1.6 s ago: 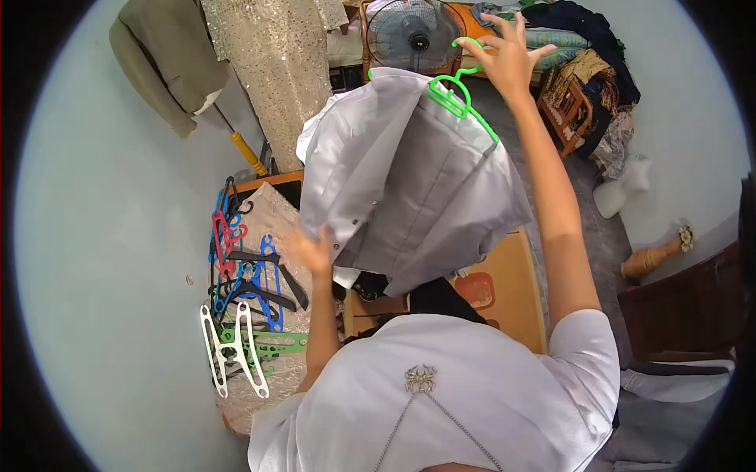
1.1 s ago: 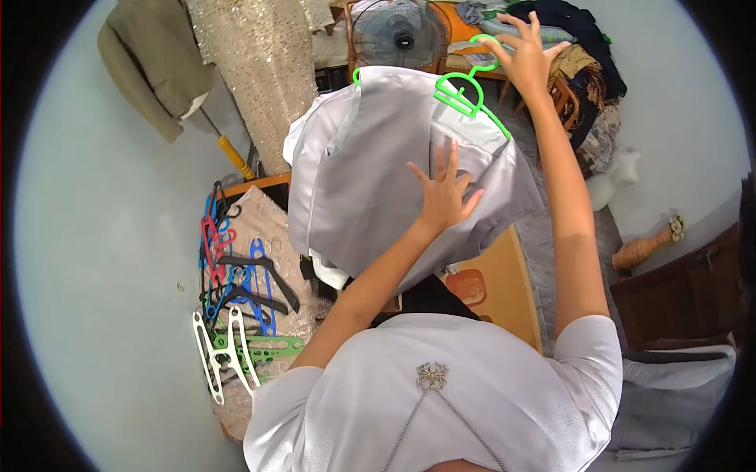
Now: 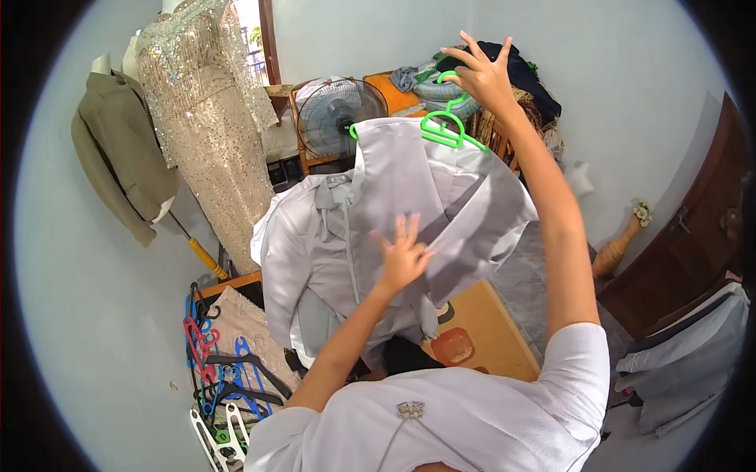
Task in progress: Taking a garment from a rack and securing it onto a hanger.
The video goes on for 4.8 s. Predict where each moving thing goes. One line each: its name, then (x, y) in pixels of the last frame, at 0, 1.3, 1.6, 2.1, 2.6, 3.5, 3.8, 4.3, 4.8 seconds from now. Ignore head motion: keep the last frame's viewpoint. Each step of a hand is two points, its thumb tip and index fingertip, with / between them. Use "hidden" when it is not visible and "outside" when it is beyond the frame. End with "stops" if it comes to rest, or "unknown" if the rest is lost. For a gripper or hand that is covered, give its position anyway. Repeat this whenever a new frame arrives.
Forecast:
light gray buttoned vest: (431, 212) (386, 275) (371, 266) (366, 270) (348, 254) (339, 222) (343, 234) (353, 239) (350, 233)
green plastic hanger: (443, 129) (384, 223) (368, 217) (361, 217) (336, 200) (326, 175) (319, 185) (327, 195) (324, 187)
light gray suit jacket: (321, 254) (329, 226) (317, 225) (308, 213) (303, 184) (267, 217) stops
left hand: (432, 254)/(421, 253) (308, 236)/(275, 205) (305, 236)/(281, 210) (296, 220)/(287, 208) (282, 200)/(272, 193) (284, 211)/(283, 200) (272, 236)/(263, 230) (292, 227)/(284, 222) (281, 216)/(277, 215)
right hand: (449, 79)/(459, 76) (380, 195)/(384, 188) (354, 192)/(353, 166) (345, 194)/(352, 188) (324, 175)/(331, 172) (311, 145)/(315, 142) (300, 158)/(302, 153) (365, 181)/(364, 172) (368, 182)/(374, 181)

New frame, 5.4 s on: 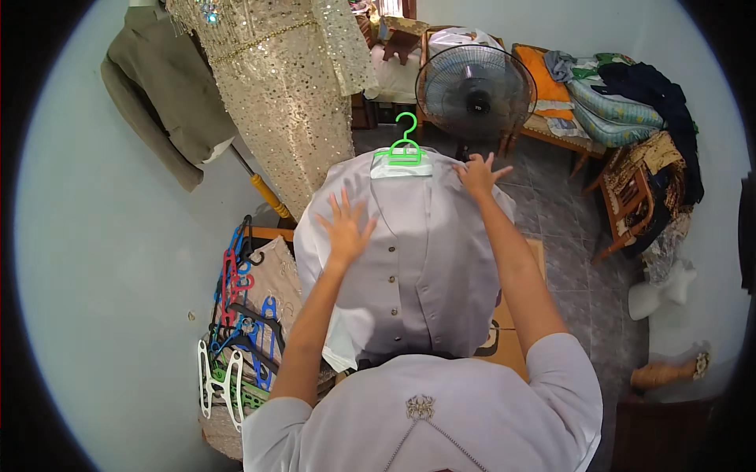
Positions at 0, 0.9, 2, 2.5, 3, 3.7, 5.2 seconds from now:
light gray buttoned vest: (413, 254) (417, 252) (409, 244) (410, 246) (411, 242) stops
left hand: (376, 221)/(362, 199) (388, 256)/(384, 252) (393, 266)/(390, 266) (394, 268)/(393, 262) (395, 261)/(397, 260) (395, 260)/(399, 259) (397, 268)/(393, 263)
right hand: (455, 167)/(465, 170) (427, 290)/(434, 284) (400, 266)/(400, 261) (400, 269)/(402, 261) (404, 267)/(407, 261) (405, 264)/(407, 258) (408, 270)/(408, 264)

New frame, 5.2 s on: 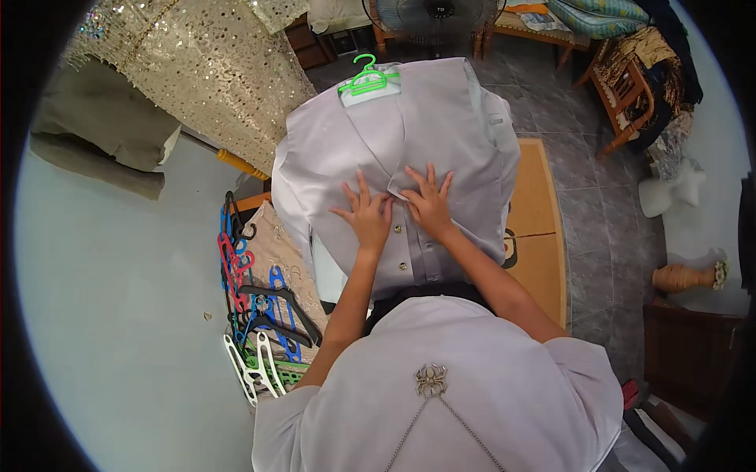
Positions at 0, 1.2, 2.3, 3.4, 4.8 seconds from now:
light gray buttoned vest: (397, 168) (399, 167) (402, 164) (402, 179) (403, 182)
left hand: (393, 202)/(387, 198) (392, 197)/(402, 187) (388, 192)/(395, 187) (398, 234)/(398, 232) (401, 227)/(405, 222)
right hand: (405, 202)/(404, 195) (398, 202)/(405, 191) (409, 205)/(405, 193) (415, 243)/(410, 224) (404, 245)/(414, 223)

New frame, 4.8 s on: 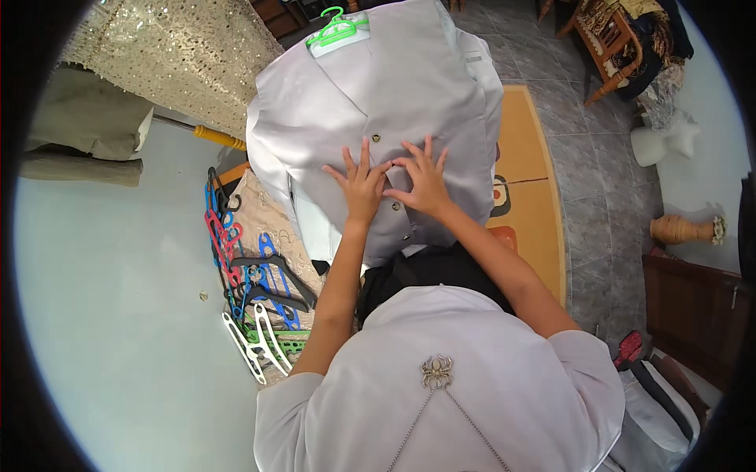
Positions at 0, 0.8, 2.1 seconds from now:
left hand: (383, 171)/(387, 165) (378, 166)/(377, 166) (395, 211)/(390, 209)
right hand: (388, 188)/(396, 165) (396, 176)/(394, 165) (414, 212)/(403, 204)

